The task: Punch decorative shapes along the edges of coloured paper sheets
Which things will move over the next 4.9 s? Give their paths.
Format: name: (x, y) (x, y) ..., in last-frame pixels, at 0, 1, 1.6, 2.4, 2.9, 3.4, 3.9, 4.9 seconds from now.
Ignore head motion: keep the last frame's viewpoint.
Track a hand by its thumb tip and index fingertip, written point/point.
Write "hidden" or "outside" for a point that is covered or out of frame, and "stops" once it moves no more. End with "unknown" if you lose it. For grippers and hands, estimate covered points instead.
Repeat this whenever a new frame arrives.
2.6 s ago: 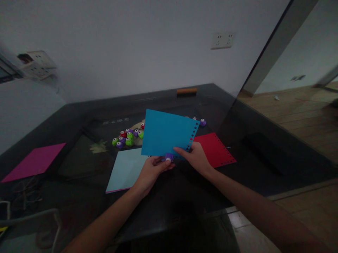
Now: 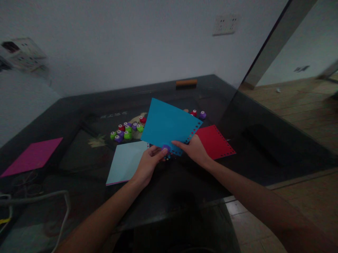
bright blue paper sheet: (170, 126) (170, 127) (171, 127) (170, 125) (171, 126) (171, 125) (173, 123) (177, 119)
left hand: (168, 149)/(168, 148) (169, 150)/(167, 147) (169, 149)/(167, 147) (169, 148)/(168, 147) (169, 148)/(167, 149) (169, 148)/(168, 147) (169, 150)/(166, 146) (158, 154)/(168, 143)
right hand: (172, 141)/(173, 139) (171, 142)/(171, 137) (172, 142)/(172, 137) (172, 141)/(171, 137) (173, 140)/(172, 135) (173, 140)/(173, 135) (174, 139)/(177, 136) (178, 135)/(179, 132)

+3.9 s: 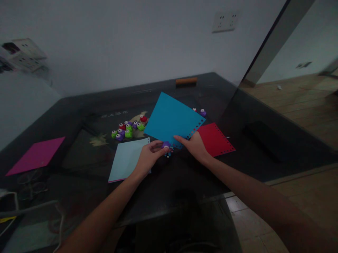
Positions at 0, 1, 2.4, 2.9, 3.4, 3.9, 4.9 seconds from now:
bright blue paper sheet: (173, 121) (178, 117) (228, 92) (234, 95) (232, 97) (231, 97) (197, 123)
purple craft punch: (166, 147) (161, 147) (172, 127) (179, 112) (183, 109) (185, 109) hidden
left hand: (169, 147)/(166, 144) (158, 152)/(168, 140) (175, 131)/(174, 123) (183, 113)/(182, 110) (186, 109)/(183, 107) (189, 107)/(186, 104) (187, 132)/(185, 136)
right hand: (174, 136)/(177, 134) (178, 132)/(178, 130) (223, 108)/(224, 104) (228, 110)/(227, 109) (229, 109)/(226, 109) (227, 109)/(225, 110) (211, 123)/(210, 122)

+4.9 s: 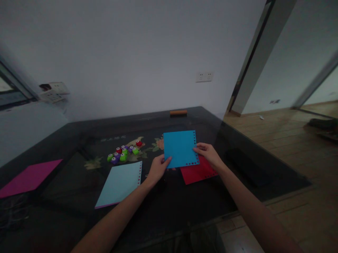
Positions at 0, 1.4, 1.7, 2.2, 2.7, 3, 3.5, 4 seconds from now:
bright blue paper sheet: (181, 149) (195, 155) (196, 160) (195, 162) (195, 163) stops
left hand: (174, 157)/(173, 160) (179, 174)/(184, 165) (181, 179)/(187, 169) (178, 180)/(185, 169) (180, 181)/(185, 171) (180, 182)/(186, 171) (177, 176)/(179, 161) (179, 178)/(183, 163)
right hand: (193, 149)/(194, 148) (205, 152)/(206, 148) (205, 155)/(205, 152) (204, 156)/(203, 153) (203, 157)/(202, 152) (207, 153)/(206, 150) (207, 152)/(205, 150) (205, 153)/(204, 152)

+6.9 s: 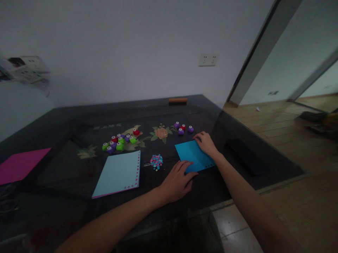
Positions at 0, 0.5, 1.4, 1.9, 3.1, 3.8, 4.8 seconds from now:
pale blue paper sheet: (119, 172) (119, 172) (119, 172) (119, 172) (117, 172) (122, 151) (125, 146)
left hand: (191, 182)/(198, 174) (190, 181)/(197, 173) (134, 153)/(140, 148) (115, 156)/(120, 151) (120, 161)/(119, 150) (119, 156)/(122, 153) (130, 165)/(131, 157)
right hand: (197, 138)/(194, 139) (197, 138)/(195, 139) (194, 136)/(192, 136) (144, 148)/(142, 147) (136, 157)/(138, 157) (142, 135)/(143, 136) (143, 129)/(146, 130)

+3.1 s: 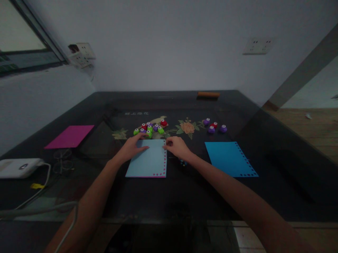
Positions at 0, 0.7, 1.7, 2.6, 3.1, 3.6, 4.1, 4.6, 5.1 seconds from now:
pale blue paper sheet: (148, 158) (158, 140) (163, 136) (124, 116) (125, 116) (134, 120) (150, 126) (174, 133) (171, 131)
red craft punch: (164, 123) (164, 123) (164, 123) (164, 123) (164, 122) (168, 123) (186, 131) (199, 147) (193, 149)
left hand: (149, 148)/(149, 138) (152, 144)/(152, 141) (160, 155)/(161, 147) (137, 130)/(137, 133) (139, 131)/(139, 134) (147, 135)/(146, 139) (158, 142)/(156, 143) (181, 150)/(180, 157) (178, 150)/(178, 159)
right hand: (164, 147)/(166, 147) (174, 127)/(175, 128) (179, 121)/(180, 122) (172, 127)/(172, 129) (161, 124)/(165, 122) (164, 124)/(165, 123) (180, 134)/(181, 129) (194, 148)/(196, 142) (193, 150)/(190, 146)

